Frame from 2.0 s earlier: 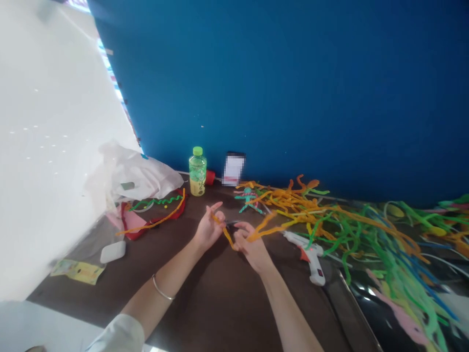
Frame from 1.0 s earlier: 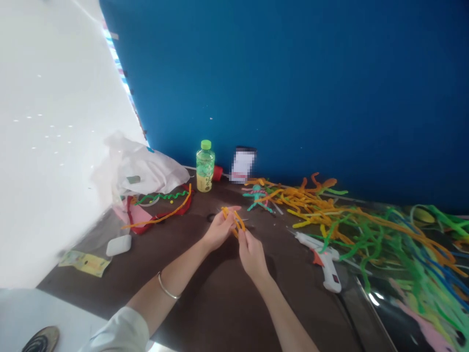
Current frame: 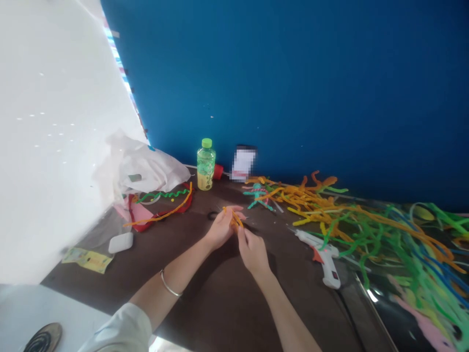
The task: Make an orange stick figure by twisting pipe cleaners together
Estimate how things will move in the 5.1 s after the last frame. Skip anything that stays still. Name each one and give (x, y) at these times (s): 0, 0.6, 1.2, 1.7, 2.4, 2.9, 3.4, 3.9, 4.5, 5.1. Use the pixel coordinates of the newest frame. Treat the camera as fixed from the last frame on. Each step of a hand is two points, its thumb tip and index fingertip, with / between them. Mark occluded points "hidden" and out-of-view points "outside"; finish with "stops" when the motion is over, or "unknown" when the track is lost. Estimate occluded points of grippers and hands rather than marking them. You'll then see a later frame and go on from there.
bunch of orange pipe cleaners: (236, 221) (240, 228) (239, 221) (233, 222) (229, 221) (227, 223) (225, 223) (225, 223) (226, 209) (218, 213)
left hand: (230, 206)/(240, 209) (233, 208)/(244, 208) (235, 211)/(246, 211) (218, 200)/(221, 211) (211, 195)/(216, 199) (204, 197)/(212, 199) (203, 198)/(210, 201) (205, 196)/(211, 201) (238, 216)/(242, 214) (222, 204)/(230, 214)
right hand: (241, 228)/(235, 236) (249, 226)/(242, 224) (242, 230)/(239, 234) (243, 227)/(245, 236) (241, 225)/(240, 230) (234, 233)/(236, 235) (238, 235)/(236, 234) (237, 232)/(236, 239) (241, 231)/(237, 236) (237, 235)/(231, 233)

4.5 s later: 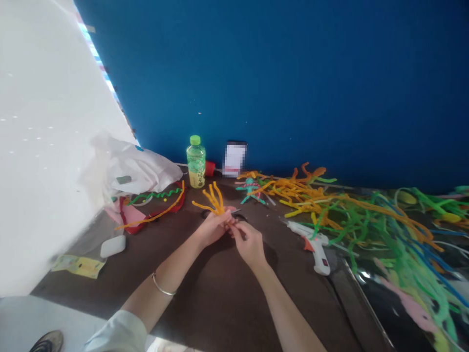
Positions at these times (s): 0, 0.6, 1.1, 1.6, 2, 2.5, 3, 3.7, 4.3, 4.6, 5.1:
bunch of orange pipe cleaners: (218, 205) (211, 210) (224, 205) (229, 201) (232, 201) (257, 200) (240, 205) (220, 199) (219, 200) (225, 208) (243, 225)
left hand: (230, 211)/(234, 209) (214, 200)/(222, 210) (229, 211)/(230, 204) (233, 216)/(236, 219) (235, 217)/(239, 222) (222, 206)/(222, 203) (214, 205)/(213, 205) (203, 200)/(201, 198) (203, 200)/(202, 198) (211, 202)/(213, 201) (231, 221)/(237, 221)
right hand: (233, 226)/(230, 231) (229, 230)/(224, 229) (239, 220)/(238, 222) (233, 223)/(235, 222) (235, 222)/(237, 224) (253, 218)/(254, 219) (249, 222)/(250, 222) (244, 221)/(248, 225) (241, 226)/(247, 229) (239, 225)/(245, 228) (241, 221)/(244, 215)

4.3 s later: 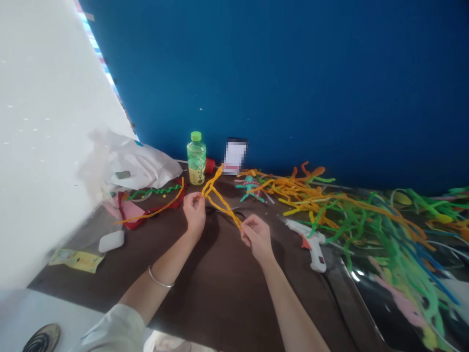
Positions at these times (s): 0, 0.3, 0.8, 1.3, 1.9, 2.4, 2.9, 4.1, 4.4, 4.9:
bunch of orange pipe cleaners: (218, 198) (224, 206) (242, 223) (245, 222) (242, 216) (236, 219) (237, 221) (236, 223) (236, 226) (240, 227)
left hand: (202, 197)/(201, 195) (210, 199)/(212, 198) (230, 218)/(236, 218) (233, 223)/(243, 213) (232, 218)/(233, 212) (231, 221)/(233, 218) (231, 224)/(235, 221) (235, 220)/(232, 228) (236, 223)/(233, 230) (228, 228)/(237, 226)
right hand: (240, 223)/(246, 226) (238, 222)/(244, 225) (240, 218)/(243, 213) (242, 227)/(242, 215) (263, 211)/(252, 217) (237, 224)/(238, 222) (242, 225)/(239, 225) (247, 225)/(241, 223) (252, 230)/(237, 228) (240, 231)/(242, 228)

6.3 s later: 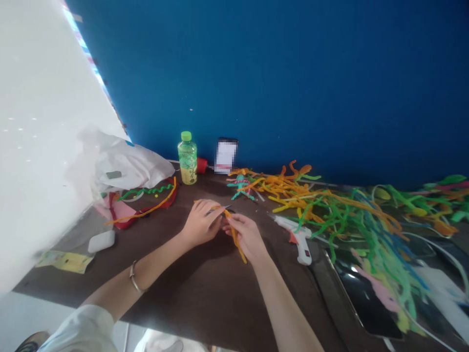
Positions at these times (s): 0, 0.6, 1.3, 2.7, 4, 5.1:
bunch of orange pipe cleaners: (228, 217) (225, 220) (225, 227) (221, 223) (223, 222) (225, 220)
left hand: (219, 219)/(226, 210) (223, 223)/(227, 206) (218, 224)/(225, 208) (227, 221)/(228, 225) (225, 225)/(227, 219) (219, 222)/(224, 217)

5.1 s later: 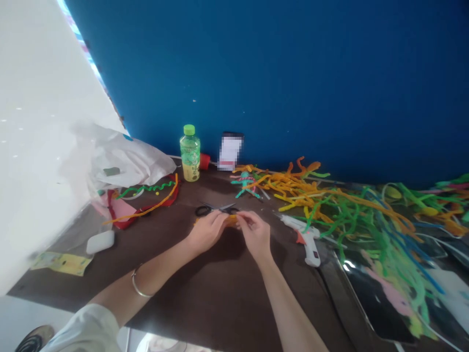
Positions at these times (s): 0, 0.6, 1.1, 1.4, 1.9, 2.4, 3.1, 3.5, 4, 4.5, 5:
left hand: (224, 222)/(229, 217) (223, 225)/(229, 227) (220, 221)/(229, 218) (223, 227)/(227, 226) (225, 222)/(226, 218) (222, 220)/(228, 216) (222, 220)/(224, 220) (222, 220)/(225, 220) (225, 224)/(229, 211) (226, 217)/(227, 226) (228, 219)/(232, 224)
right hand: (238, 216)/(236, 214) (239, 217)/(238, 219) (245, 214)/(244, 214) (248, 213)/(247, 213) (243, 217)/(242, 214) (241, 216)/(241, 215) (236, 218)/(235, 218) (240, 216)/(239, 216) (243, 213)/(243, 213) (237, 217)/(237, 215) (236, 218)/(240, 215)

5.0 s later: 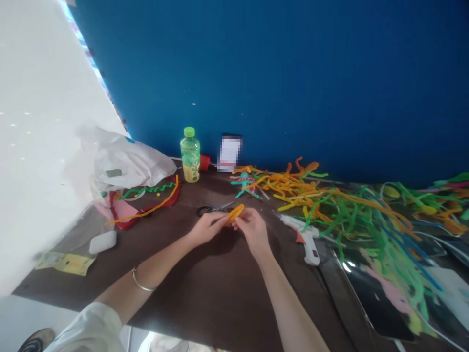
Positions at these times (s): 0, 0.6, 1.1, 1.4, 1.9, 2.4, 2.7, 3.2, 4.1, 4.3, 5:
bunch of orange pipe cleaners: (232, 216) (232, 216) (228, 222) (229, 219) (227, 222) (231, 221) (227, 224) (228, 223) (213, 214) stops
left hand: (228, 218)/(232, 224) (228, 222)/(236, 215) (228, 217)/(234, 215) (231, 221)/(233, 227) (227, 217)/(219, 229) (228, 219)/(229, 231) (228, 219)/(224, 230) (231, 219)/(230, 230) (218, 205)/(215, 212) (218, 205)/(215, 213) (215, 202)/(216, 210)

